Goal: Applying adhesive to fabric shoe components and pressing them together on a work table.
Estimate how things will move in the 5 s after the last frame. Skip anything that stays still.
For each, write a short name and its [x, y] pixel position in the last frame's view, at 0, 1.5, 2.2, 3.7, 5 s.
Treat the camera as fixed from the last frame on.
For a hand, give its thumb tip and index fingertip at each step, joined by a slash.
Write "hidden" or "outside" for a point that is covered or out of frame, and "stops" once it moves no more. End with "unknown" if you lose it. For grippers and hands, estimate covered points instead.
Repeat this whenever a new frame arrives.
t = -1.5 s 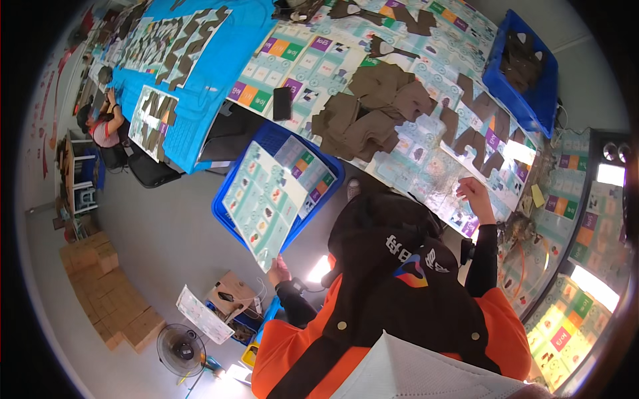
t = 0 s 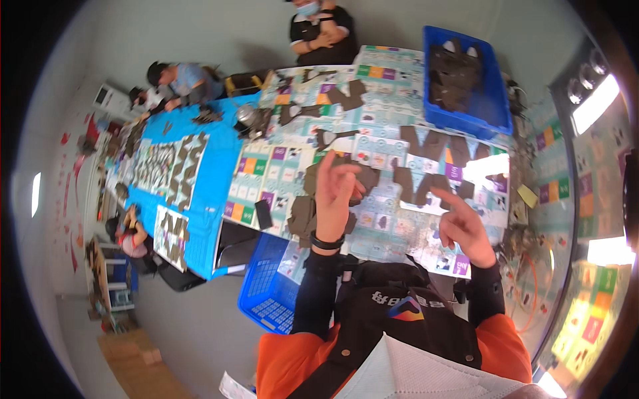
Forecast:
brown V-shaped fabric piece: [348, 98] [348, 98] [348, 98] [351, 104] [305, 192]
left hand: [348, 176]/[334, 151] [349, 201]/[356, 216] [326, 134]/[325, 131] [346, 109]/[335, 115] [299, 193]/[299, 194]
right hand: [443, 226]/[435, 195] [382, 233]/[400, 252] [445, 236]/[445, 241] [460, 280]/[456, 282] [469, 284]/[466, 286]

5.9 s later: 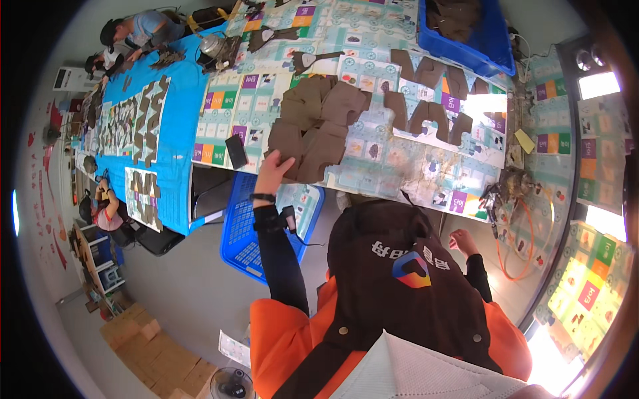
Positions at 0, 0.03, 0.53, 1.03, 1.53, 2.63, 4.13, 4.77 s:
brown V-shaped fabric piece: [290, 146] [290, 146] [305, 115] [323, 99] stops
stack of brown fabric pieces: [319, 155] [319, 155] [319, 155] [319, 155] [308, 148] stops
left hand: [294, 157]/[281, 162] [295, 158]/[282, 162] [303, 131]/[302, 119] [325, 117]/[319, 113] [290, 153]/[278, 149] [324, 163]/[322, 156] [315, 162]/[311, 140] [296, 156]/[277, 153]

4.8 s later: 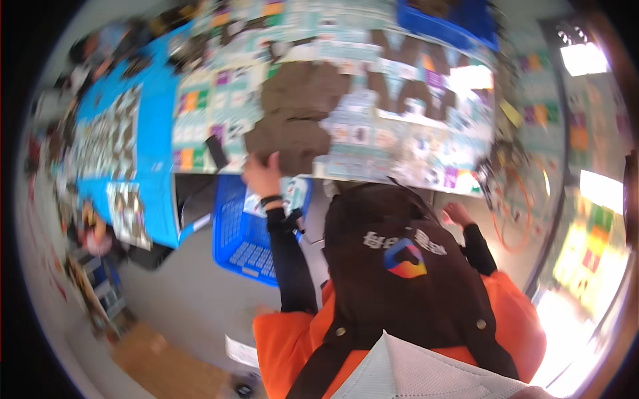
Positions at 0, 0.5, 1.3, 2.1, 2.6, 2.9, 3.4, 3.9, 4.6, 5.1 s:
brown V-shaped fabric piece: [303, 87] [303, 87] [303, 87] [303, 87] [303, 87] [303, 87] [303, 87] [303, 87] [300, 77] [422, 147]
right hand: [441, 214]/[442, 214] [388, 252]/[388, 254] [358, 237]/[346, 242] [405, 281]/[403, 277] [426, 296]/[423, 300] [431, 276]/[428, 280] [424, 194]/[431, 190] [430, 212]/[434, 209] [430, 203]/[429, 200] [456, 172]/[431, 162]

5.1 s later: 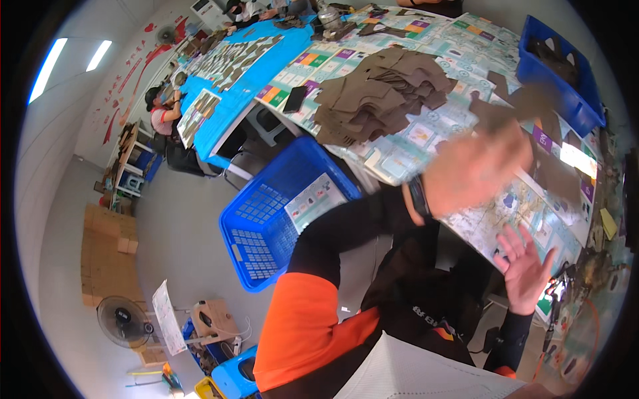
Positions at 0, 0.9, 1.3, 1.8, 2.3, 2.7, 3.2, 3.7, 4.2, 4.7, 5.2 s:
brown V-shaped fabric piece: [524, 120] [499, 238] [503, 234] [505, 217] [511, 218] stops
glue spray gun: [561, 284] [561, 284] [561, 284] [561, 284] [567, 275] [558, 287] [551, 204] [540, 197] [539, 199] [540, 200] [540, 209]
left hand: [501, 168]/[523, 149] [504, 216]/[498, 214] [496, 215]/[494, 196] [495, 192]/[491, 180] [494, 227]/[503, 208] [464, 193]/[469, 185] [456, 191]/[462, 186] stops
right hand: [550, 247]/[521, 224] [516, 266]/[517, 251] [531, 241]/[538, 232] [533, 226]/[544, 218] [546, 281]/[556, 266] [553, 305]/[565, 287] [555, 228]/[548, 214] [543, 218]/[540, 209] [544, 219]/[542, 213] [544, 219]/[541, 198] [544, 230]/[541, 227]

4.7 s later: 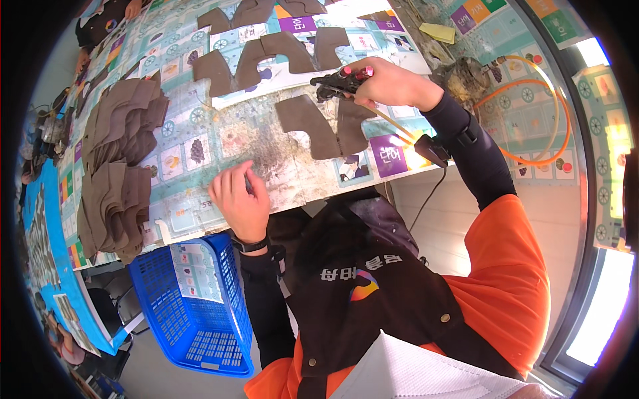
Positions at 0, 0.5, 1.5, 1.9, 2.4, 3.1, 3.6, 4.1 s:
glue spray gun: [340, 84] [349, 95] [368, 133] [372, 132] [374, 124] [382, 91] [381, 103] [381, 137]
right hand: [362, 97]/[340, 79] [373, 108]/[366, 106] [387, 147]/[369, 123] [392, 144]/[375, 123] [394, 140]/[380, 127] [397, 109]/[388, 102] [400, 123]/[389, 115] [399, 151]/[383, 137]

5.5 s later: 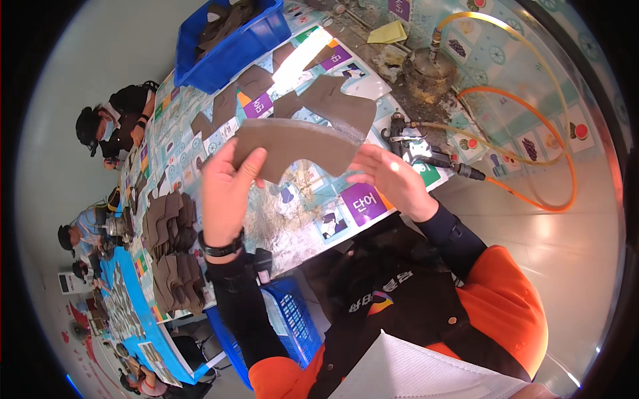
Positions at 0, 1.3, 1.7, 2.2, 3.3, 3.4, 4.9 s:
brown V-shaped fabric piece: [310, 138] [305, 103] [304, 102] [299, 110] stops
brown V-shaped fabric piece: hidden hidden hidden hidden [134, 205] [140, 204] [306, 190]
left hand: [262, 149]/[263, 136] [288, 86]/[286, 89] [287, 92]/[280, 94] [244, 121]/[233, 113] [147, 211]/[141, 208] [150, 210]/[144, 205] [264, 230]/[247, 221]
right hand: [379, 160]/[353, 149] [386, 179]/[378, 159] [382, 191]/[370, 181] [385, 192]/[375, 179] [378, 185]/[368, 178] [372, 186]/[362, 179] [426, 156]/[412, 130]

